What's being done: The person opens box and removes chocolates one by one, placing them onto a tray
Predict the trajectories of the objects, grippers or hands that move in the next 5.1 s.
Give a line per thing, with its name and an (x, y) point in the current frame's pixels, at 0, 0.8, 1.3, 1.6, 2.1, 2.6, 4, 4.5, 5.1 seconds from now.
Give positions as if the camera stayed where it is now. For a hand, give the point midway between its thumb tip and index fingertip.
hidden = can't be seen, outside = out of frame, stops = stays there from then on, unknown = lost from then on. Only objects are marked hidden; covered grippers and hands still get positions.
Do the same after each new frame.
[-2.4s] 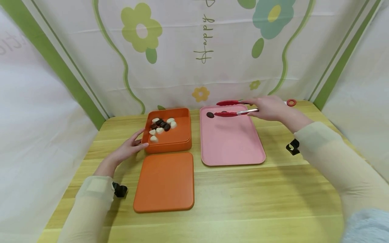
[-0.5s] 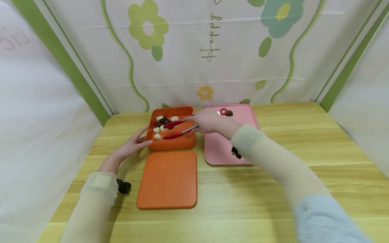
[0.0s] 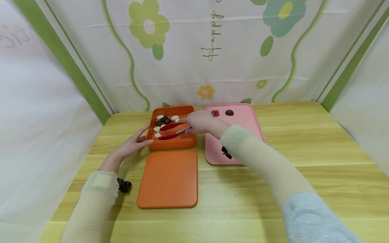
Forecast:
red-tipped metal tongs: (180, 130) (177, 131) (178, 129) (185, 124) (199, 120) (217, 118) (264, 114) stops
white chocolate piece: (157, 135) (157, 135) (159, 133) (165, 127) (176, 122) (191, 119) (242, 111) stops
right hand: (181, 128) (177, 129) (180, 127) (187, 123) (202, 119) (221, 117) (273, 115) (273, 112) (269, 113)

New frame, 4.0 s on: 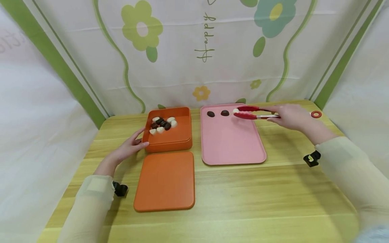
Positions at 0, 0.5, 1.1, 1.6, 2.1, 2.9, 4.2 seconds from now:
red-tipped metal tongs: (258, 114) (260, 112) (257, 112) (258, 112) (248, 111) (212, 111) (188, 121)
right hand: (266, 115) (267, 111) (263, 112) (265, 111) (255, 111) (216, 110) (190, 119)

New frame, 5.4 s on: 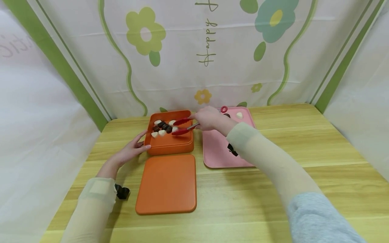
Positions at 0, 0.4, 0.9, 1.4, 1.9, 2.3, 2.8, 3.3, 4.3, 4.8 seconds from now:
red-tipped metal tongs: (190, 126) (188, 128) (191, 125) (208, 121) (226, 123) (237, 126) (238, 129) (235, 126) (235, 123) (226, 119)
white chocolate piece: (174, 130) (174, 131) (172, 127) (185, 121) (201, 123) (213, 125) stops
right hand: (192, 124) (192, 127) (194, 125) (211, 120) (232, 124) (242, 127) (243, 130) (240, 126) (240, 122) (230, 117)

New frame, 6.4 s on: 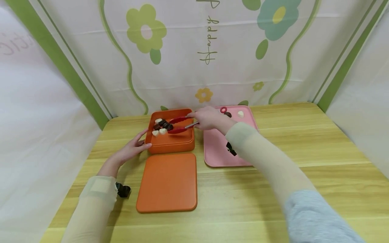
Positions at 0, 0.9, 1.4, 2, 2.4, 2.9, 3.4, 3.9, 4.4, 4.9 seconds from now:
red-tipped metal tongs: (188, 125) (186, 127) (185, 128) (192, 121) (201, 114) (222, 117) (238, 127) (252, 129) (253, 129) (252, 126)
dark chocolate piece: (170, 128) (170, 129) (169, 130) (171, 122) (176, 114) (195, 115) (211, 125) (225, 127) (229, 126) (230, 123)
right hand: (191, 123) (189, 125) (188, 127) (196, 120) (207, 114) (228, 117) (246, 128) (259, 132) (261, 131) (259, 127)

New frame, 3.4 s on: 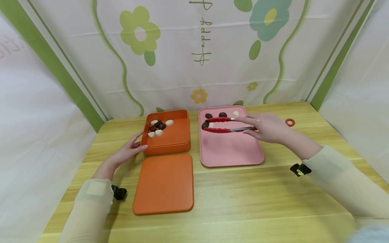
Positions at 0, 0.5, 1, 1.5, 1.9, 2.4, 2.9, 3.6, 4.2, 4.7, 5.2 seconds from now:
red-tipped metal tongs: (233, 126) (246, 129) (248, 128) (247, 125) (246, 125) (243, 122) (225, 119) (202, 117) (186, 124) (178, 129) (175, 129)
dark chocolate piece: (205, 125) (220, 127) (224, 126) stops
right hand: (240, 127) (253, 131) (255, 130) (254, 126) (253, 126) (250, 122) (230, 117) (208, 115) (189, 122) (180, 127) (177, 127)

